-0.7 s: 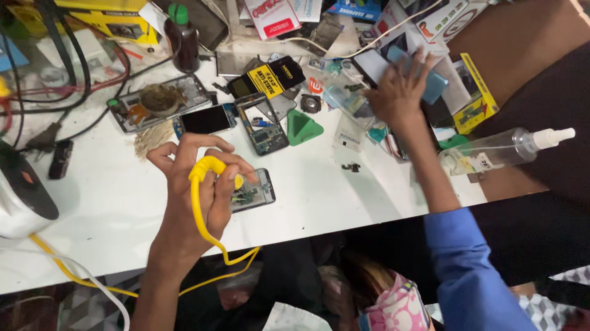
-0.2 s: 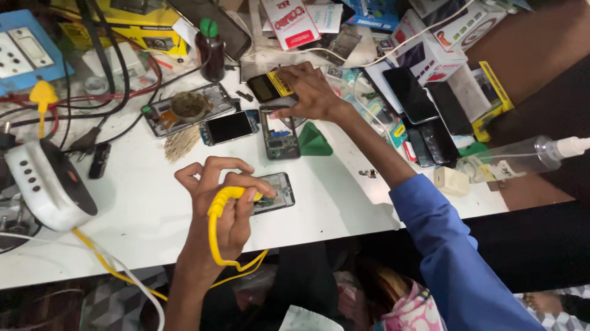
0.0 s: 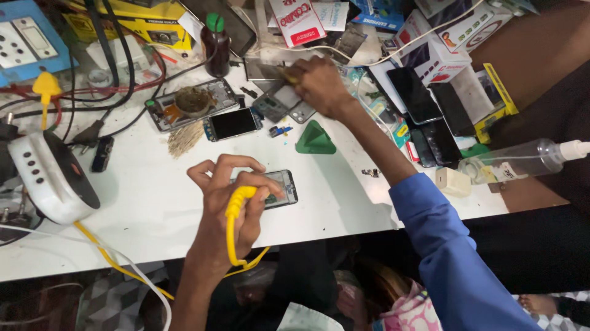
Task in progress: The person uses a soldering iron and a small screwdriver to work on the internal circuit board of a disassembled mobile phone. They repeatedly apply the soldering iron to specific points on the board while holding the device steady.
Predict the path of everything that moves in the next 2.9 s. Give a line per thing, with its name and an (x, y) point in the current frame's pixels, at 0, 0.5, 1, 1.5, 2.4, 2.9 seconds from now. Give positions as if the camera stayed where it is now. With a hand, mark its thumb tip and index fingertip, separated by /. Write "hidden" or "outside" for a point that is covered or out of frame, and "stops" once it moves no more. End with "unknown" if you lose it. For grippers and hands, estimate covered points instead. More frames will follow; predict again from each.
yellow soldering iron: (242, 195) (226, 190) (227, 194) (227, 187) (223, 191) (226, 192)
black and yellow screen protector pack: (288, 74) (399, 29) (361, 33) (332, 36) stops
dark grey phone midframe: (277, 101) (283, 97) (283, 97) (283, 97) (268, 87) (272, 83)
small green circuit board: (273, 198) (273, 198) (272, 195) (263, 219) stops
left hand: (268, 187)/(276, 194) (249, 186)/(256, 192) stops
right hand: (297, 86)/(289, 69) (390, 19)/(396, 33) (357, 8)/(352, 11) (307, 114)/(308, 112) (288, 110)/(291, 107) (289, 130)/(287, 128)

